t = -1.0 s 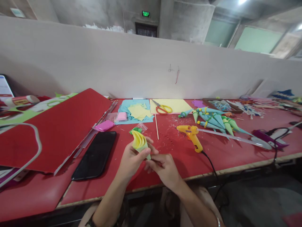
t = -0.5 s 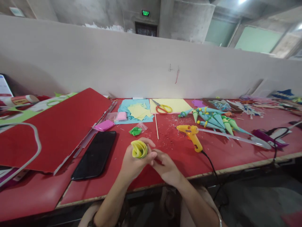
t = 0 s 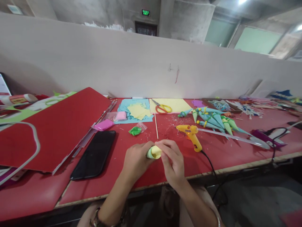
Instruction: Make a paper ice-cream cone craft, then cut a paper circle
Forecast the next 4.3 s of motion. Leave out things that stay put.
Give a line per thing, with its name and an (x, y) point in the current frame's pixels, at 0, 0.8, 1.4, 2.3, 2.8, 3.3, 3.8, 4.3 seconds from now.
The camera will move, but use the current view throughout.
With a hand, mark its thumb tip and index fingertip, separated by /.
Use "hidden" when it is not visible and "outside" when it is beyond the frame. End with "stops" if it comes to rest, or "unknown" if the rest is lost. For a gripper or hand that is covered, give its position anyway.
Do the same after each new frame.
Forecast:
green and yellow paper cone: (154, 153) (152, 152) (158, 151) (158, 162) (161, 153) (155, 163) (153, 158) (152, 152)
left hand: (155, 153)/(152, 152) (152, 152)/(153, 150) (158, 156)/(157, 155) (167, 175)/(166, 172) (160, 161)/(162, 164) (155, 165)/(157, 167) (154, 166)/(154, 167) (151, 161)/(152, 163)
right hand: (163, 153)/(156, 144) (157, 154)/(150, 143) (156, 154)/(157, 148) (150, 174)/(147, 159) (152, 161)/(160, 141) (147, 168)/(147, 155) (148, 168)/(150, 148) (151, 161)/(151, 143)

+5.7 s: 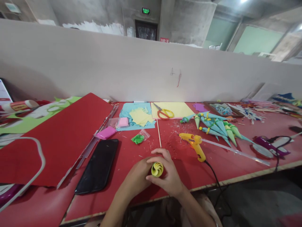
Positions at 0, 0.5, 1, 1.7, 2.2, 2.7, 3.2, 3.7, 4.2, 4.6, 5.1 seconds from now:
green and yellow paper cone: (157, 170) (161, 155) (154, 157) (149, 154) (151, 161) (150, 163) stops
plastic bag of green clay: (139, 138) (139, 138) (139, 138) (139, 138) (139, 138) (139, 138) (141, 137) (153, 142) (148, 154) (142, 157) (142, 156)
yellow hot glue gun: (194, 142) (194, 142) (194, 142) (195, 142) (201, 139) stops
left hand: (153, 174)/(160, 172) (162, 172)/(165, 169) (153, 160)/(152, 151) (147, 151)/(145, 142) (149, 153)/(147, 142) (147, 155)/(146, 144) (141, 138)/(140, 134) (154, 138)/(151, 146) (155, 153)/(149, 163) (146, 158)/(146, 163) (150, 154)/(148, 155)
right hand: (147, 177)/(148, 163) (155, 161)/(153, 159) (150, 166)/(152, 163) (195, 152)/(198, 149) (200, 145)/(200, 145) (199, 145)/(201, 146) (202, 149)/(206, 144) (167, 158)/(167, 152) (153, 160)/(152, 170) (162, 151)/(152, 149) (153, 153)/(144, 150)

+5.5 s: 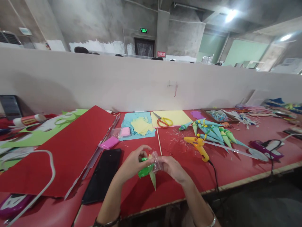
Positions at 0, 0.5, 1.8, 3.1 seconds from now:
left hand: (154, 160)/(152, 152) (153, 159)/(152, 156) (140, 151)/(139, 161) (145, 153)/(145, 160)
right hand: (160, 158)/(150, 161) (151, 177)/(146, 169) (156, 170)/(154, 172) (150, 174)/(148, 173)

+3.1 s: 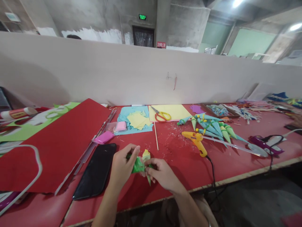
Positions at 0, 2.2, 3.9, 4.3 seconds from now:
plastic bag of green clay: (138, 164) (125, 151) stops
left hand: (139, 149)/(138, 156) (155, 159)/(159, 152) (131, 145)/(149, 136) (141, 150)/(158, 141)
right hand: (143, 170)/(142, 168) (141, 176)/(149, 147) (126, 198)/(132, 159) (137, 180)/(150, 144)

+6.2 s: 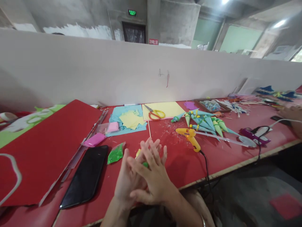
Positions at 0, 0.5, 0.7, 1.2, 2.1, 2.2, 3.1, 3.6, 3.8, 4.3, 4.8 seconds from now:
green and yellow paper cone: (139, 154) (139, 154) (139, 154) (139, 154) (139, 154) (139, 154) (143, 150) (143, 151) (142, 153) (142, 155) (140, 156)
green clay ball: (145, 165) (141, 165) (141, 160) (133, 164) (142, 170) (146, 167) (159, 150) (160, 143) (156, 143) (151, 148) (149, 150)
left hand: (130, 150)/(148, 136) (122, 149)/(143, 136) (113, 148)/(136, 133) (105, 149)/(131, 134) (102, 151)/(133, 133) (101, 150)/(131, 133) (137, 159)/(141, 150) (136, 155)/(134, 166) (135, 156)/(132, 168) stops
right hand: (128, 196)/(129, 159) (126, 197)/(130, 157) (134, 183)/(141, 147) (131, 187)/(134, 154) (143, 169)/(141, 165) (146, 166)/(145, 162) (158, 151)/(157, 146) (163, 147)/(162, 138) (163, 150)/(161, 139) (161, 158)/(159, 141) (159, 160)/(158, 144)

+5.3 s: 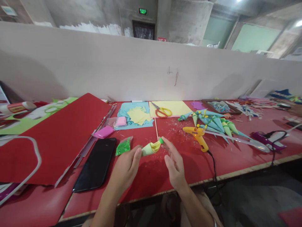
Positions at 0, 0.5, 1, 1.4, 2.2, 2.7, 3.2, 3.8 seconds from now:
green and yellow paper cone: (151, 148) (151, 147) (149, 148) (145, 142) stops
plastic bag of green clay: (124, 147) (124, 147) (124, 147) (129, 146) (144, 155) (146, 154) (146, 158) (147, 162)
green clay ball: (161, 141) (162, 139) (156, 143) (143, 136) stops
left hand: (141, 149)/(140, 161) (141, 148)/(139, 160) (142, 153)/(141, 150) (128, 150)/(129, 141) (138, 160)/(146, 140) (152, 162)/(150, 144) (156, 165)/(149, 152) (155, 167)/(150, 157)
right hand: (165, 156)/(164, 139) (168, 151)/(169, 134) (172, 149)/(174, 133) (173, 149)/(170, 142) (156, 157)/(152, 151) (153, 158)/(152, 152) (154, 157)/(151, 155) (151, 166)/(147, 167)

